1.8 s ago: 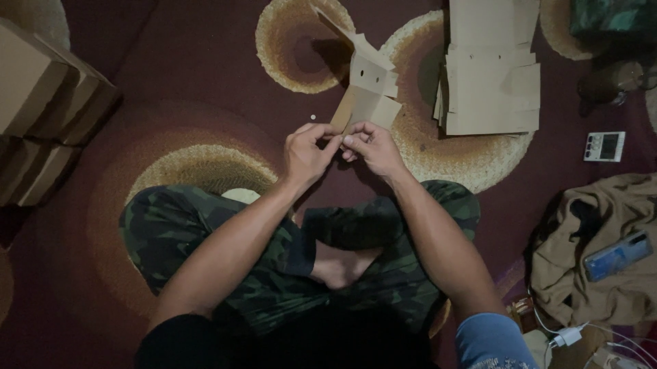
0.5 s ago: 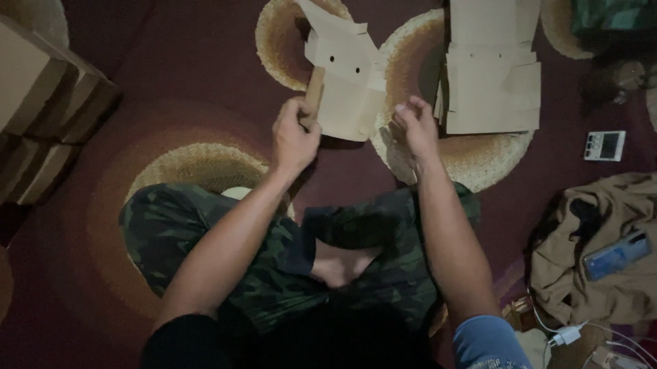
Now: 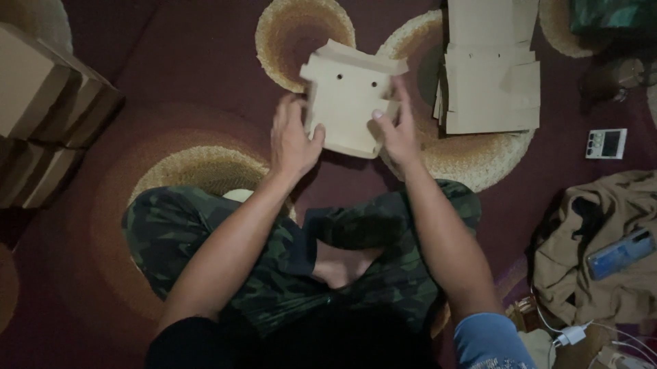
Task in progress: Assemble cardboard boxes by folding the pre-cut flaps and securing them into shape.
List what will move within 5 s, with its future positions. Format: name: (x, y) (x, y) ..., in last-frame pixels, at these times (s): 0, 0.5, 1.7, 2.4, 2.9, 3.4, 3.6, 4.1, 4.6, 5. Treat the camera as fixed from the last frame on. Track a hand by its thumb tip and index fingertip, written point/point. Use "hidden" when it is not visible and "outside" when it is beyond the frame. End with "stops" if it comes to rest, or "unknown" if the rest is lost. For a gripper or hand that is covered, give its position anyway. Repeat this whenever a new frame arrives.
brown cardboard box with two holes: (352, 97) (303, 128) (293, 125) (297, 123) (299, 122) (301, 119) (308, 116) (318, 116) (340, 106) (329, 81)
left hand: (316, 126)/(306, 108) (320, 120)/(313, 104) (336, 140)/(335, 136) (339, 143)/(340, 139) (334, 138)/(338, 134) (330, 138)/(323, 131) (331, 139)/(318, 128) (333, 146)/(324, 133) (290, 98)/(269, 88) (305, 102)/(283, 88)
right hand: (373, 111)/(398, 77) (331, 164)/(327, 128) (344, 132)/(345, 134) (343, 134)/(347, 140) (353, 129)/(350, 138) (336, 144)/(339, 127) (336, 145)/(344, 129) (336, 141)/(335, 130) (377, 119)/(370, 123) (381, 107)/(391, 100)

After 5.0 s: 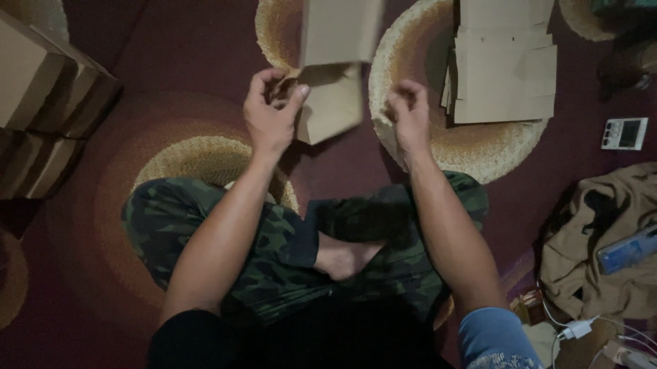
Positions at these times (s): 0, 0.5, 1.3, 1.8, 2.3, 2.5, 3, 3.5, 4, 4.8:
brown cardboard box with two holes: (334, 67) (353, 101) (357, 115) (354, 123) (359, 126) (359, 126) (357, 128) (344, 105) (343, 99) (344, 105)
left hand: (309, 89)/(285, 75) (344, 124)/(345, 112) (329, 122)/(334, 120) (341, 122)/(331, 121) (345, 126)/(336, 125) (349, 130)/(347, 125) (345, 131)/(345, 121) (302, 104)/(294, 83) (295, 86)/(303, 84) (316, 97)/(291, 71)
right hand: (388, 95)/(398, 86) (354, 116)/(363, 130) (368, 109)/(370, 114) (355, 121)/(350, 126) (351, 125)/(345, 123) (352, 126)/(343, 124) (354, 125)/(341, 132) (394, 100)/(403, 94) (393, 92)/(392, 89) (379, 102)/(390, 85)

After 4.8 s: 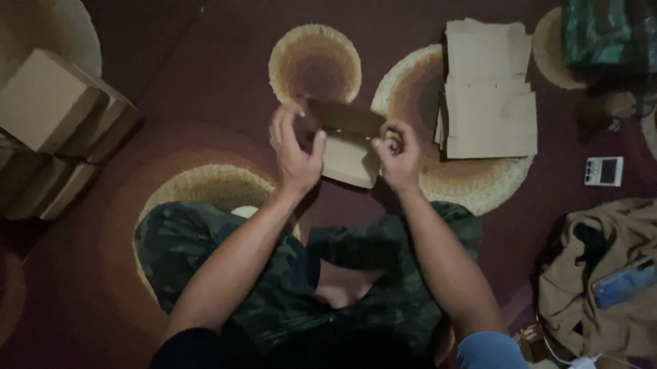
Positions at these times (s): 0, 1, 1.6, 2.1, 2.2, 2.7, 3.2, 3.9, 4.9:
left hand: (323, 133)/(301, 111) (342, 151)/(341, 150) (345, 154)/(345, 156) (346, 155)/(345, 159) (346, 155)/(345, 159) (344, 155)/(342, 159) (345, 155)/(344, 155) (347, 160)/(349, 156) (319, 138)/(300, 113)
right hand: (378, 139)/(388, 125) (357, 151)/(361, 145) (359, 154)/(358, 152) (357, 155)/(356, 153) (358, 155)/(357, 153) (353, 158)/(353, 154) (352, 159)/(353, 153) (353, 157)/(360, 149) (399, 136)/(404, 128)

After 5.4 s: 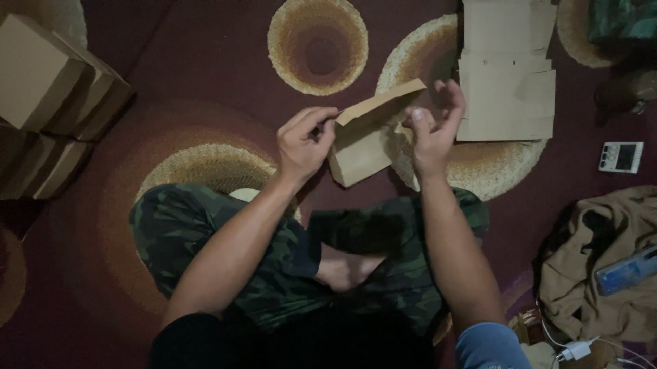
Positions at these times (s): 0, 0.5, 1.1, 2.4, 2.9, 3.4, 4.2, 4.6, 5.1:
brown cardboard box with two holes: (372, 131) (376, 128) (372, 127) (366, 127) (365, 127) (366, 127) (368, 126) (367, 128) (346, 119)
left hand: (333, 119)/(338, 112) (356, 138)/(361, 139) (352, 136)/(354, 135) (351, 138)/(352, 136) (352, 139)/(352, 137) (354, 139)/(357, 137) (364, 145)/(365, 125) (365, 149)/(367, 130) (307, 112)/(299, 94)
right hand: (415, 108)/(444, 87) (366, 142)/(374, 134) (364, 142)/(367, 135) (359, 143)/(363, 138) (360, 144)/(363, 135) (359, 144)/(361, 132) (364, 133)/(365, 130) (361, 134)/(365, 126) (391, 126)/(409, 123)

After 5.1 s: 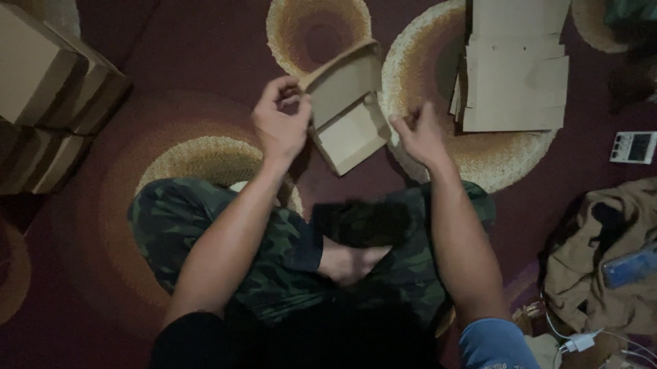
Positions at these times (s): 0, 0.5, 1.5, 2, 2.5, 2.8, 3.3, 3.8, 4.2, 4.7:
brown cardboard box with two holes: (346, 108) (347, 98) (348, 87) (349, 87) (339, 95) (383, 107) (488, 34) (422, 13) (329, 115) (329, 115)
flat cardboard box blank: (517, 56) (517, 56) (517, 56) (517, 56) (517, 56) (517, 56) (517, 56) (517, 56) (517, 56) (618, 68)
left hand: (306, 101)/(296, 82) (320, 114)/(311, 83) (336, 130)/(338, 96) (338, 133)/(339, 100) (349, 133)/(331, 113) (358, 131)/(349, 91) (365, 62)/(381, 33) (330, 33)/(336, 18) (351, 50)/(359, 28) (350, 71)/(357, 49)
right hand: (392, 115)/(412, 111) (362, 124)/(382, 105) (354, 125)/(351, 108) (354, 125)/(348, 109) (350, 136)/(358, 99) (374, 149)/(385, 115) (469, 239)/(470, 230) (475, 245)/(474, 238) (538, 184)/(548, 178) (504, 100)/(511, 99)

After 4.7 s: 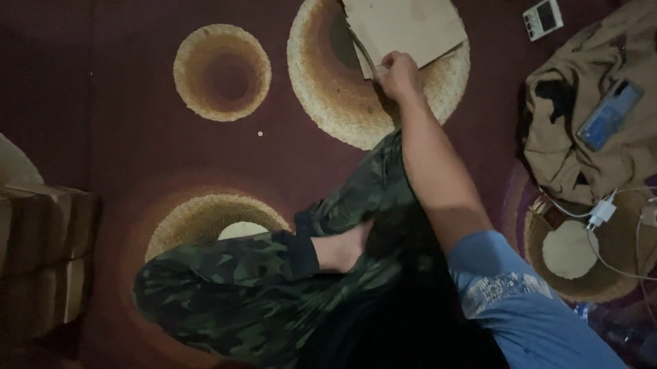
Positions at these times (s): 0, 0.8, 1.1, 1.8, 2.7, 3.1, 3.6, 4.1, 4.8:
flat cardboard box blank: (402, 15) (288, 98) (268, 119) (262, 120) (249, 129) (246, 134) (246, 133) (243, 136) (261, 134)
left hand: (209, 130)/(203, 110) (273, 163)/(264, 139) (283, 173)/(270, 151) (324, 174)/(323, 173) (315, 160)/(312, 154) (316, 158)/(311, 152) (314, 155)/(304, 146) (310, 155)/(301, 144) (309, 161)/(307, 154)
right hand: (377, 70)/(384, 65) (290, 146)/(282, 135) (330, 105)/(329, 91) (331, 129)/(331, 126) (319, 148)/(315, 130) (317, 147)/(313, 131) (318, 151)/(312, 140) (314, 158)/(313, 152) (316, 170)/(321, 156)

